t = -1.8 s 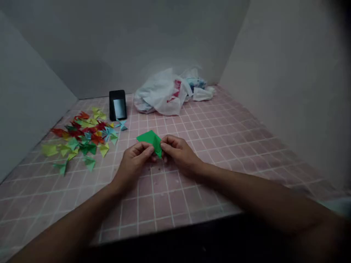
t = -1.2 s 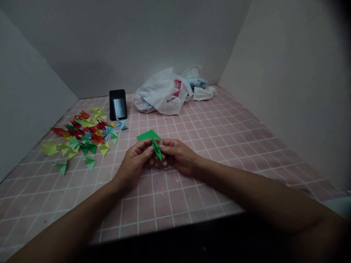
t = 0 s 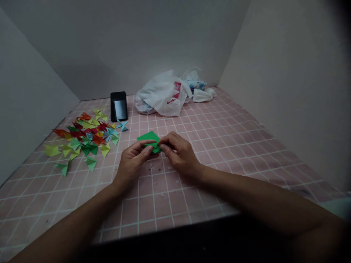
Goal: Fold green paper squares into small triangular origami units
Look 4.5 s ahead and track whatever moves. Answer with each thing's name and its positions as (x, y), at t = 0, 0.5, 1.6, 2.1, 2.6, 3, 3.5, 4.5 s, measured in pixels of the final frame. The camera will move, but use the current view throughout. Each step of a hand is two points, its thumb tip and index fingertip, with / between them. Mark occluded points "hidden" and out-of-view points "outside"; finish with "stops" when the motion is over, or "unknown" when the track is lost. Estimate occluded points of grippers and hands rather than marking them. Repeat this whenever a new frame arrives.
small folded green origami paper: (156, 147) (154, 149) (157, 156) (158, 158) stops
left hand: (154, 147)/(155, 143) (152, 144)/(152, 139) (156, 151)/(153, 140) (159, 153)/(156, 142) (158, 149)/(157, 154) (158, 150)/(156, 155) (158, 149)/(156, 154) (162, 153)/(160, 159)

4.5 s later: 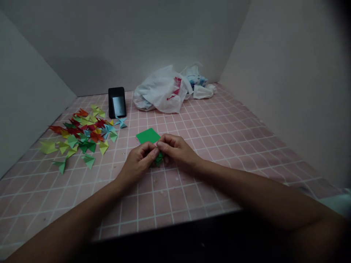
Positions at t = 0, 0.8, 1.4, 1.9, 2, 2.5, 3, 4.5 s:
small folded green origami paper: (159, 157) (160, 155) (156, 149) (158, 151) (159, 152) (158, 154) stops
left hand: (161, 150)/(159, 156) (164, 155)/(158, 162) (154, 144)/(156, 153) (156, 146)/(156, 152) stops

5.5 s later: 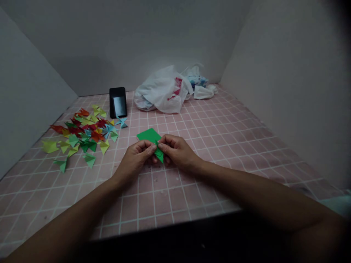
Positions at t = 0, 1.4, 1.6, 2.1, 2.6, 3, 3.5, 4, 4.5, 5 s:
small folded green origami paper: (159, 153) (159, 154) (158, 155) (159, 160) (158, 159) (158, 148) stops
left hand: (158, 146)/(156, 151) (158, 145)/(155, 150) (157, 146)/(153, 151) (157, 149)/(153, 155) (156, 149)/(151, 154) (155, 141)/(153, 145) (158, 145)/(158, 145) (158, 146)/(156, 142) (158, 148)/(156, 145) (155, 145)/(152, 147)
right hand: (156, 145)/(161, 150) (156, 147)/(159, 151) (155, 147)/(159, 152) (152, 151)/(158, 155) (152, 154)/(159, 158) (155, 146)/(160, 152) (155, 144)/(157, 141) (155, 146)/(157, 141) (156, 145)/(156, 143) (156, 144)/(161, 146)

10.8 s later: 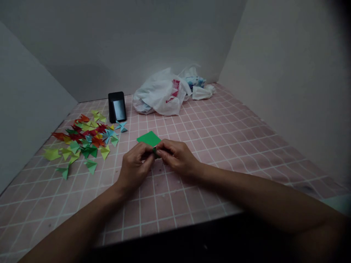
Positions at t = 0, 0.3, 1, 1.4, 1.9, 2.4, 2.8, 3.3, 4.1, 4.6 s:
left hand: (153, 154)/(156, 155) (153, 154)/(156, 155) (153, 153)/(154, 155) (151, 152)/(154, 156) (151, 152)/(154, 157) (151, 152)/(153, 156) (151, 151)/(152, 155) (151, 151)/(153, 156) (149, 148)/(146, 149) (153, 150)/(150, 150)
right hand: (157, 152)/(158, 156) (158, 153)/(157, 156) (161, 151)/(160, 155) (161, 151)/(160, 155) (161, 151)/(162, 154) (162, 153)/(164, 155) (160, 151)/(162, 154) (161, 151)/(162, 153) (161, 146)/(163, 147) (161, 150)/(162, 146)

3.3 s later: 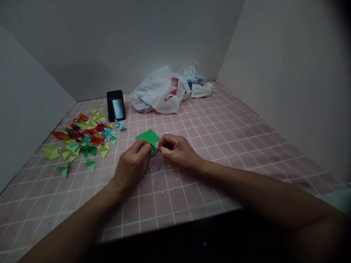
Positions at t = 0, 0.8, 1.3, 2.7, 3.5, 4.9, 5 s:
small folded green origami paper: (154, 148) (152, 143) (154, 146) (155, 152) (155, 150) (161, 142) (161, 143)
left hand: (150, 149)/(152, 154) (147, 147)/(145, 147) (152, 148)/(148, 148) (156, 149)/(153, 147) (156, 148)/(152, 149) (158, 147)/(158, 156) (154, 145)/(155, 156)
right hand: (159, 149)/(161, 151) (159, 144)/(162, 145) (160, 148)/(160, 144) (154, 150)/(159, 148) (156, 146)/(161, 147) (163, 132)/(169, 139) (163, 132)/(169, 138)

